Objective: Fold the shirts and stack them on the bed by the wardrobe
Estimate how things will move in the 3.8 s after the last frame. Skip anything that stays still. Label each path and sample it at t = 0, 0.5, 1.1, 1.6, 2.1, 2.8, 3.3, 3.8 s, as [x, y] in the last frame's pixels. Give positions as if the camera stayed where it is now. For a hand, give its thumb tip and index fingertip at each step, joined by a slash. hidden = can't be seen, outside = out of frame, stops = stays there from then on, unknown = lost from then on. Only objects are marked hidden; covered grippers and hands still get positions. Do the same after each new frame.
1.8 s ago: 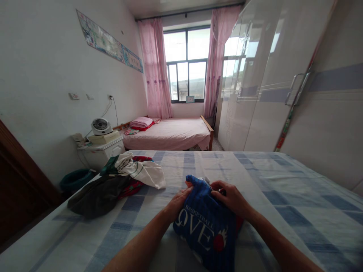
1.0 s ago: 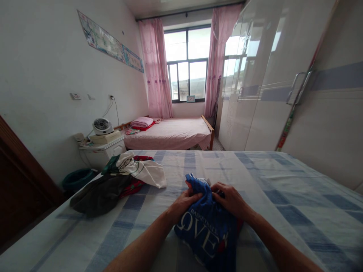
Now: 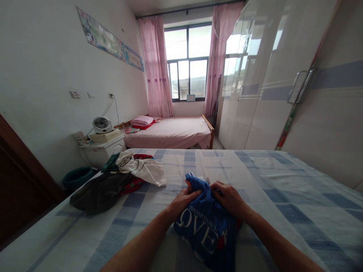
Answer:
blue basketball shirt with white lettering: [205, 220] [205, 219] [166, 181] [159, 191] [119, 153] [117, 171] stops
orange Snoopy T-shirt: [239, 224] [239, 224] [150, 217] [143, 217] [155, 207] [159, 210] [132, 138] [195, 193]
left hand: [200, 191]/[205, 191] [202, 192]/[205, 191] [168, 155]/[164, 159] [160, 148]/[153, 156] [100, 140]/[97, 146] [157, 190]/[149, 185] [132, 141]/[126, 139] [199, 186]/[202, 183]
right hand: [214, 192]/[211, 194] [214, 190]/[212, 192] [220, 185]/[219, 188] [220, 187]/[219, 189] stops

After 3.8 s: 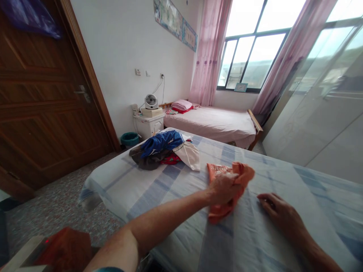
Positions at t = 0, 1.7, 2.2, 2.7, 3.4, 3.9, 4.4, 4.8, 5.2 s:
orange Snoopy T-shirt: [229, 190] hidden [262, 187] [258, 198] [267, 192] [275, 194] [203, 219] [211, 222] [218, 223]

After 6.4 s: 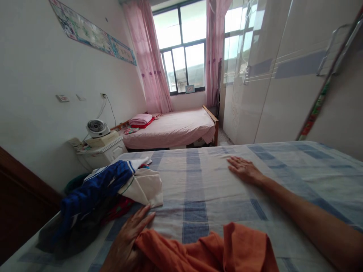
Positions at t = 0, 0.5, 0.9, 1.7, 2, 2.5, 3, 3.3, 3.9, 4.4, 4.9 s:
orange Snoopy T-shirt: [204, 253] [204, 253] outside [201, 205] [204, 200] [205, 229] outside [207, 266] [211, 264] [217, 251] [216, 249]
left hand: [145, 236]/[154, 216] [147, 238]/[155, 219] [125, 263]/[138, 238] outside [176, 233]/[185, 228] [158, 259]/[165, 252] outside/[158, 260] [149, 211]/[143, 213] [152, 204]/[153, 207] [151, 203]/[152, 194] [155, 205]/[154, 193]
right hand: [230, 169]/[227, 162] [288, 195]/[282, 179] outside/[254, 268] [268, 216]/[254, 197] [265, 188]/[261, 192] [279, 245]/[266, 231] unknown

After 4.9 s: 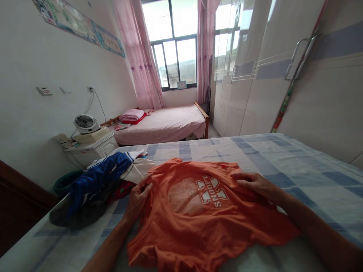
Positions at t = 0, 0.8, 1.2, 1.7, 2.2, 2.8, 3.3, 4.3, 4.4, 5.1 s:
orange Snoopy T-shirt: [201, 208] [207, 127] [213, 174] [213, 177] [213, 177] [211, 180] [213, 182] stops
left hand: [154, 183]/[153, 175] [152, 117]/[152, 108] [169, 184]/[170, 175] [167, 191]/[170, 183] [168, 190]/[173, 185] [170, 159]/[172, 157] [172, 157]/[172, 153] [170, 156]/[169, 153] [170, 157]/[170, 154] [169, 174]/[172, 169]
right hand: [238, 181]/[230, 175] [278, 112]/[277, 105] [269, 176]/[261, 171] [271, 177]/[265, 173] [270, 181]/[261, 176] [244, 151]/[240, 151] [242, 149]/[243, 151] [242, 149]/[243, 149] [242, 150]/[242, 151] [266, 167]/[261, 166]

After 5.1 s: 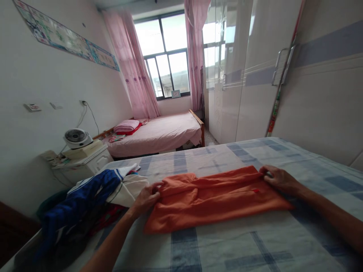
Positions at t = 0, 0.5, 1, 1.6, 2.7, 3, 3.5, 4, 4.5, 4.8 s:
left hand: [162, 192]/[165, 184] [160, 196]/[166, 187] [164, 195]/[168, 189] [156, 198]/[161, 195] [172, 201]/[172, 192] [172, 201]/[173, 192] [186, 210]/[192, 200] [192, 223]/[196, 224] [192, 230]/[198, 228] [198, 239]/[205, 226]
right hand: [266, 176]/[261, 175] [260, 177]/[255, 176] [259, 179]/[253, 176] [270, 180]/[262, 176] [269, 183]/[264, 180] [270, 187]/[262, 180] [270, 184]/[272, 185] [288, 203]/[291, 209] [286, 195]/[286, 199] [273, 189]/[273, 191]

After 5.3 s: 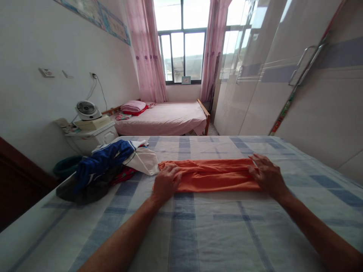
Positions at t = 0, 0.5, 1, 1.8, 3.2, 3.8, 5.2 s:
orange Snoopy T-shirt: [210, 175] [207, 176] [211, 176] [211, 175] [232, 174] [236, 175] hidden
left hand: [180, 175]/[182, 171] [169, 173]/[164, 175] [172, 169]/[164, 161] [173, 172]/[173, 168] [233, 201]/[237, 188] [226, 171]/[221, 163] [189, 181]/[193, 181]
right hand: [250, 167]/[249, 159] [252, 172]/[251, 170] [215, 168]/[213, 162] [210, 175]/[206, 168] [240, 164]/[238, 153] [239, 169]/[235, 164] unknown

